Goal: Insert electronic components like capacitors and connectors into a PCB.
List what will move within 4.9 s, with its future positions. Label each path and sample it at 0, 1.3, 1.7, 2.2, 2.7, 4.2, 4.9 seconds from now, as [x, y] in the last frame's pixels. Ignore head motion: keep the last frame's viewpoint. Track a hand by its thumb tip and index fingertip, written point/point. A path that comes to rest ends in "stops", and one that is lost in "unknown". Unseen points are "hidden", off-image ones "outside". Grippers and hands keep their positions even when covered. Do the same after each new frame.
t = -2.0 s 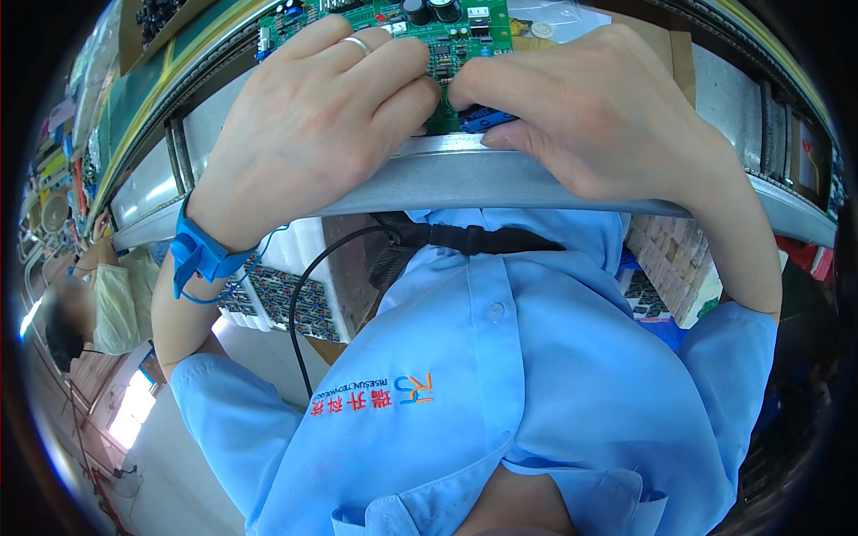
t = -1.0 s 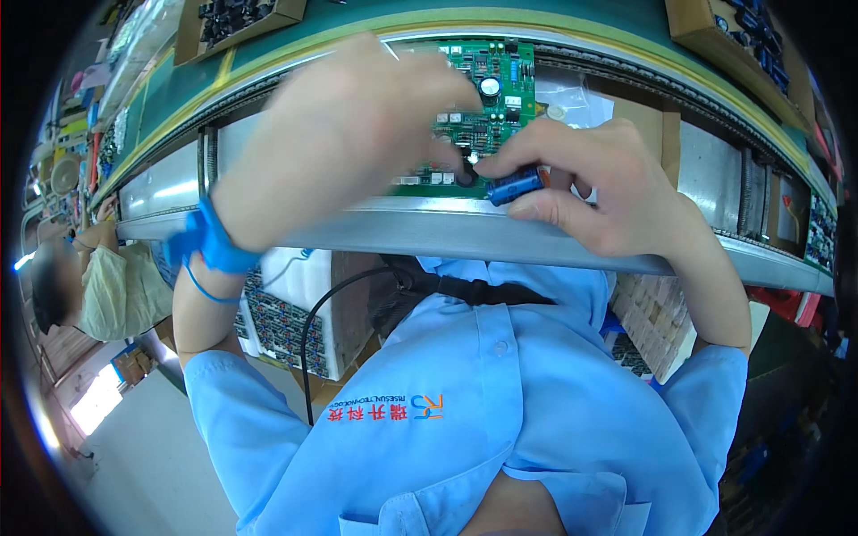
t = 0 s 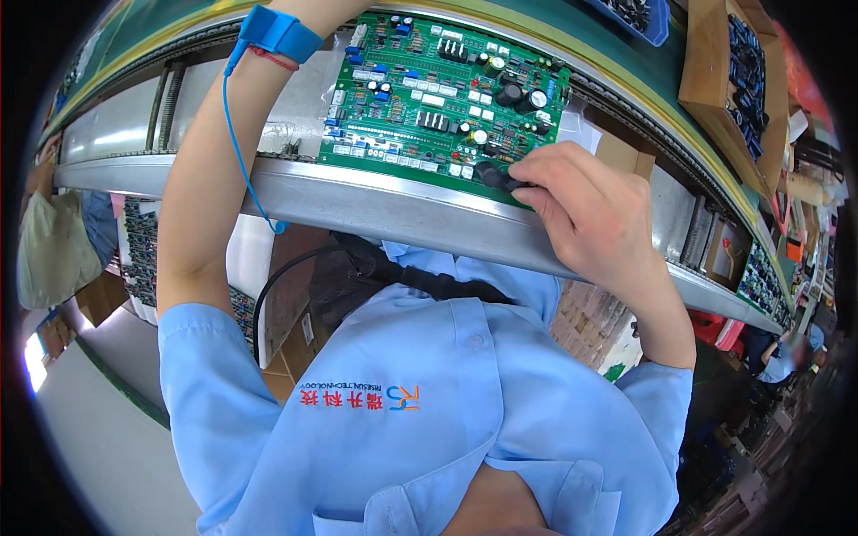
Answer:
blue capacitor with silver top: [515, 181] [565, 194] stops
flat black bridge rectifier: hidden hidden hidden hidden [535, 71] [521, 173] [519, 172]
small metal-tab transistor: hidden hidden hidden [595, 106] [565, 141] [580, 149] [580, 149]
left hand: outside outside outside outside [534, 79]/[532, 61] [496, 162]/[516, 151] outside
right hand: [533, 191]/[530, 173] [629, 6]/outside outside [604, 109]/[598, 85] [571, 146]/[582, 135] outside outside

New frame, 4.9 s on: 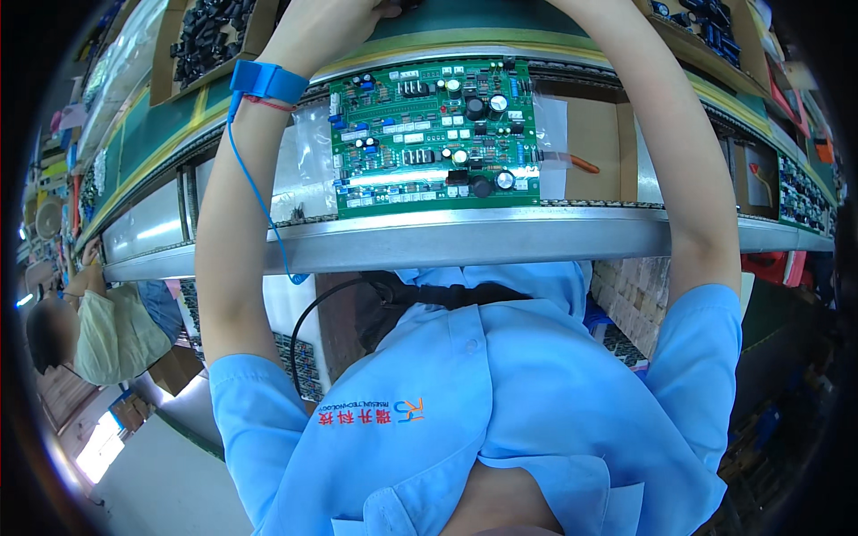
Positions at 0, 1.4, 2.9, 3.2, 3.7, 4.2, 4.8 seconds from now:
flat black bridge rectifier: [405, 4] [449, 98] [459, 100] stops
left hand: [394, 9]/outside [439, 101]/[436, 91] [356, 34]/[349, 35] [326, 65]/[322, 64] [235, 291]/[226, 300] [251, 280]/[233, 286] [253, 279]/[230, 288]
right hand: outside [486, 48]/[476, 48] [484, 56]/[477, 51] [526, 44]/[514, 27] [547, 43]/[536, 32] [550, 52]/[538, 43] [551, 55]/[547, 52]

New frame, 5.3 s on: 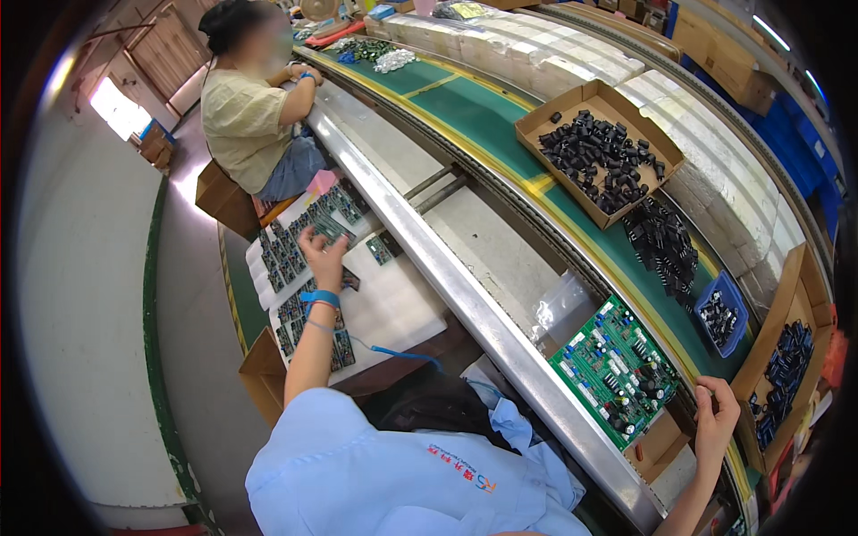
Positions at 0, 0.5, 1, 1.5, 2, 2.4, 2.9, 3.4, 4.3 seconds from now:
small green daughterboard: [326, 233] [702, 320] [727, 314] [697, 311] [702, 324] [698, 328] [631, 331] [624, 337] [624, 335]
small green daughterboard: [347, 279] [413, 259] [501, 233] [597, 206] [575, 160] hidden hidden hidden hidden
left hand: [343, 237]/[313, 225] [652, 306]/[687, 296] [702, 278]/[739, 260] [625, 159]/[611, 167] [574, 111]/[584, 139] [565, 97]/[573, 120] [613, 118]/[627, 151] [619, 136]/[637, 154] [622, 138]/[637, 162]
right hand: [700, 388]/[698, 384] [674, 334]/[703, 286] [720, 322]/[731, 307] [701, 322]/[715, 297] [719, 330]/[719, 308] [712, 337]/[716, 327] [644, 350]/[651, 337] [639, 356]/[644, 348] [638, 355]/[643, 348]

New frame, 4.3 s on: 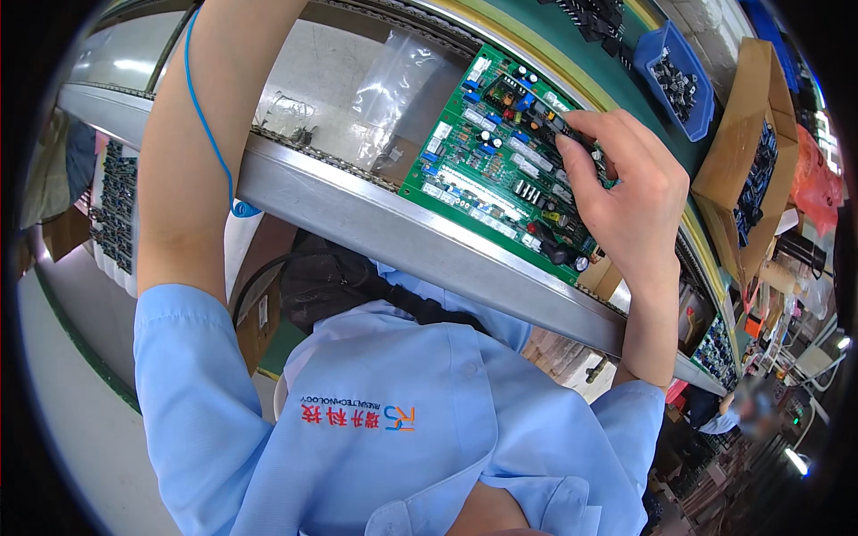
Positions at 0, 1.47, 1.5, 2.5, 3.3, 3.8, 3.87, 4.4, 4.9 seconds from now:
large green circuit board: [507, 163] [507, 163] [507, 163] [507, 163] [507, 163] [537, 166] [544, 171] [562, 180] [596, 204]
small green daughterboard: hidden [677, 12] [689, 21] [487, 169] [498, 196] stops
right hand: [569, 140]/[575, 128] [651, 35]/[671, 13] [685, 46]/[691, 25] [516, 191]/[516, 168] [424, 249]/[389, 190] [406, 225]/[395, 167] [408, 221]/[403, 170] [458, 207]/[458, 169] [521, 215]/[526, 196]

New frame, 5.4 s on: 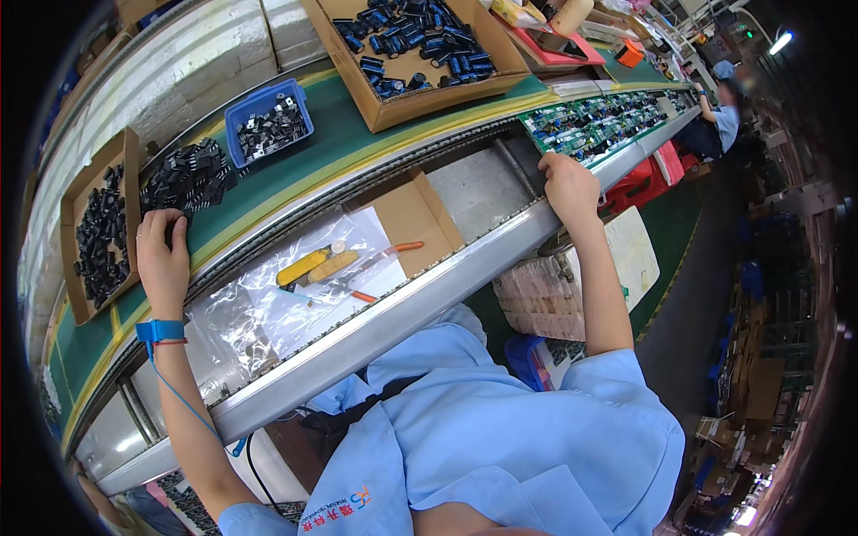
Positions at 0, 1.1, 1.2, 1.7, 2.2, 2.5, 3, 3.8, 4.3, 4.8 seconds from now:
large green circuit board: [568, 131] [590, 126] [590, 126] [590, 126] [590, 126] [590, 126] [590, 126] [590, 126] [590, 126] hidden
left hand: [178, 219]/[174, 218] [197, 209]/[193, 206] [197, 208]/[193, 206] [217, 202]/[214, 201] [210, 203]/[207, 202] [208, 204]/[205, 204] [206, 205]/[203, 205] stops
right hand: [555, 176]/[545, 169] [565, 142]/[554, 136] [536, 132]/[522, 124] [379, 61]/[379, 50] [378, 75]/[369, 76] [380, 91]/[376, 69] [385, 97]/[384, 86] [378, 95]/[370, 83] [367, 98]/[365, 85] [370, 99]/[366, 87]

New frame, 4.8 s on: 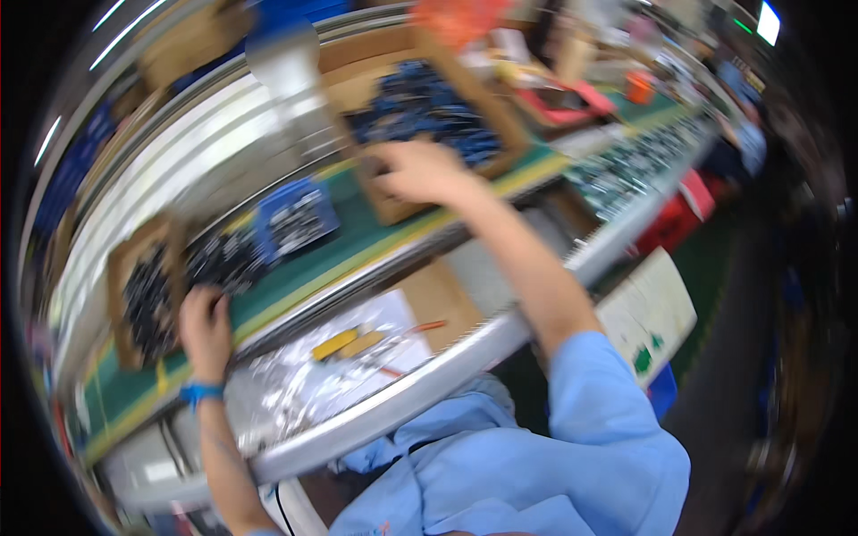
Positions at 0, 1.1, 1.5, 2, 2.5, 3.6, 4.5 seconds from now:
left hand: [222, 301]/[218, 296] [239, 286]/[233, 283] [241, 276]/[237, 276] [239, 275]/[237, 274] [238, 275]/[235, 274] [236, 276]/[232, 272] [237, 272]/[231, 261]
right hand: [387, 182]/[383, 168] [416, 148]/[413, 147] [411, 100]/[402, 106] [422, 89]/[413, 104] [398, 112]/[418, 125] [400, 145]/[393, 136] [382, 147]/[371, 133]

